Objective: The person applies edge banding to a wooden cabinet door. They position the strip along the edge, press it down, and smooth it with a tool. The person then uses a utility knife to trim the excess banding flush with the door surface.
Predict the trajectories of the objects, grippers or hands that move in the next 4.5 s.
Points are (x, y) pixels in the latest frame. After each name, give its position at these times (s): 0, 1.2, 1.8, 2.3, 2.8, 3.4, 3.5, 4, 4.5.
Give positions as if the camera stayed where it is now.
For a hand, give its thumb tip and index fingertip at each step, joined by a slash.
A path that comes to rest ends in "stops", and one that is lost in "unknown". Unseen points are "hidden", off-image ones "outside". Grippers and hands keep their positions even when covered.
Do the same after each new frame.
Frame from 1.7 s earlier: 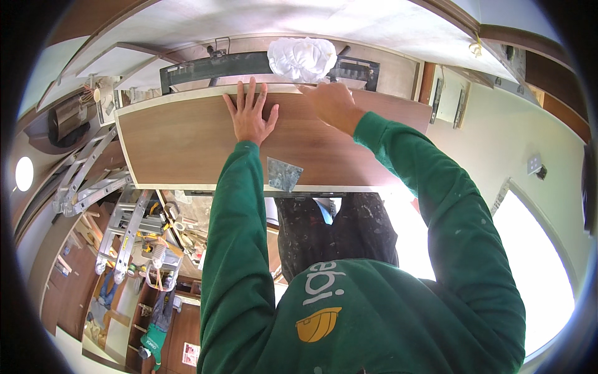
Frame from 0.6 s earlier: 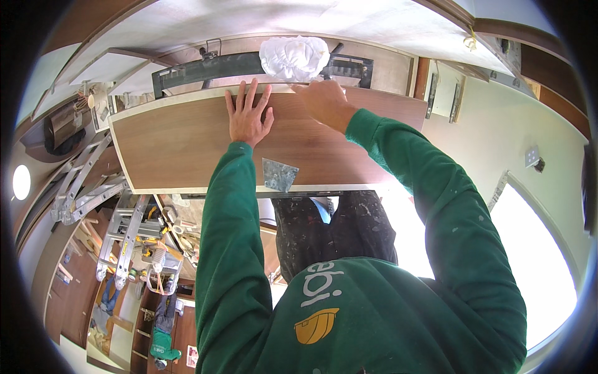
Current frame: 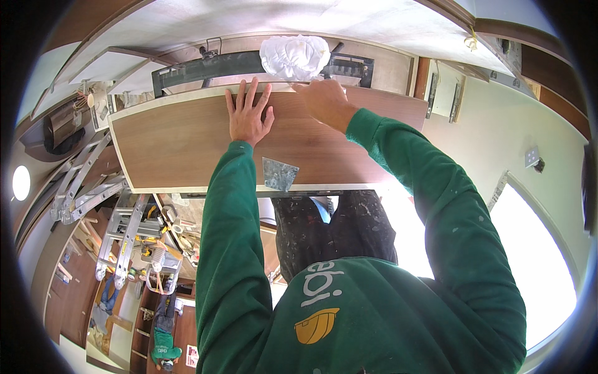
right hand: (313, 100)/(296, 82) (396, 114)/(379, 97) (371, 107)/(366, 91) (341, 95)/(348, 93) (348, 93)/(353, 95) (346, 88)/(356, 87) stops

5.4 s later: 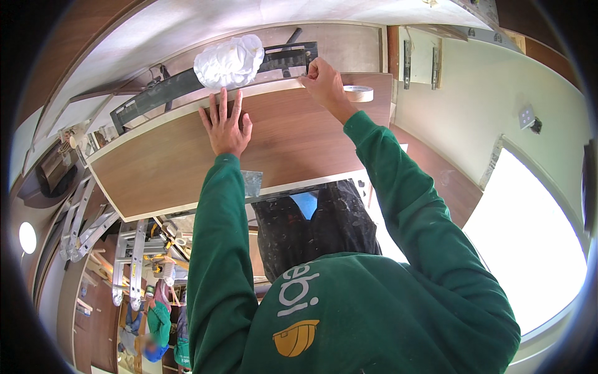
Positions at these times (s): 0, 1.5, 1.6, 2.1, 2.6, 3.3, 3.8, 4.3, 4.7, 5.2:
roll of masking tape: (358, 93) (358, 93) (358, 93) (358, 93) (358, 93) (358, 93) (358, 93) (358, 93) (358, 93) (369, 102)
right hand: (302, 79)/(313, 76) (301, 79)/(313, 75) (301, 79)/(313, 75) (306, 77)/(319, 74) (307, 77)/(317, 73) (306, 76)/(318, 72) (317, 68)/(323, 64) (311, 79)/(317, 76) (310, 79)/(316, 76) (308, 80)/(312, 75)

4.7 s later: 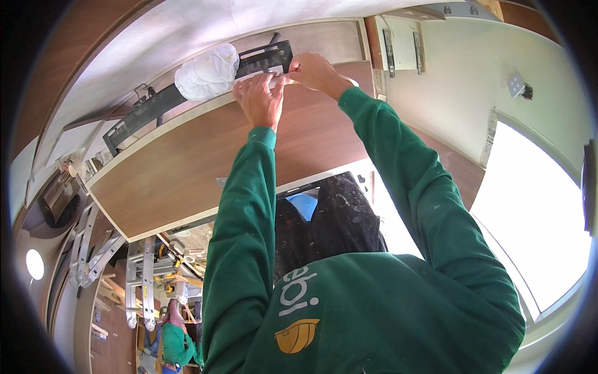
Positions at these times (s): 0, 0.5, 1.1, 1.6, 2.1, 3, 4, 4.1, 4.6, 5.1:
roll of masking tape: (350, 82) (346, 87) (367, 157) (417, 167) (370, 279) (301, 348) (327, 278) hidden hidden hidden
left hand: (280, 78)/(272, 76) (283, 76)/(277, 78) (335, 115)/(318, 85) (324, 96)/(304, 93) (357, 182)/(341, 168) (260, 256)/(229, 238) unknown
right hand: (289, 78)/(294, 75) (287, 79)/(290, 74) (353, 159)/(357, 156) (367, 162)/(372, 146) (350, 158)/(357, 128) (248, 235)/(246, 231) (289, 201)/(279, 167) (304, 176)/(296, 162) (415, 127)/(398, 129) (378, 153)/(382, 149)

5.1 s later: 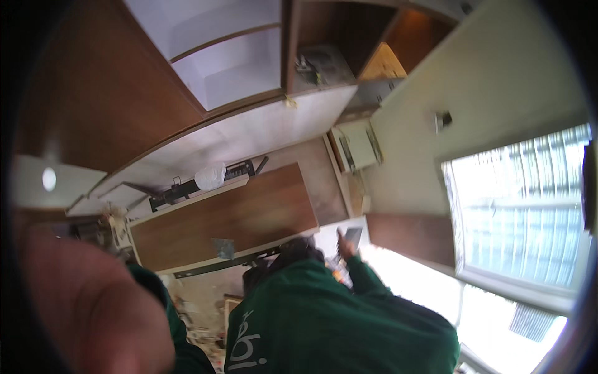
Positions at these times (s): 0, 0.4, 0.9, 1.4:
roll of masking tape: hidden hidden (294, 200) (287, 222)
right hand: (334, 236)/(340, 234) (344, 226)/(343, 225) (287, 208)/(291, 199) (273, 215)/(277, 208)

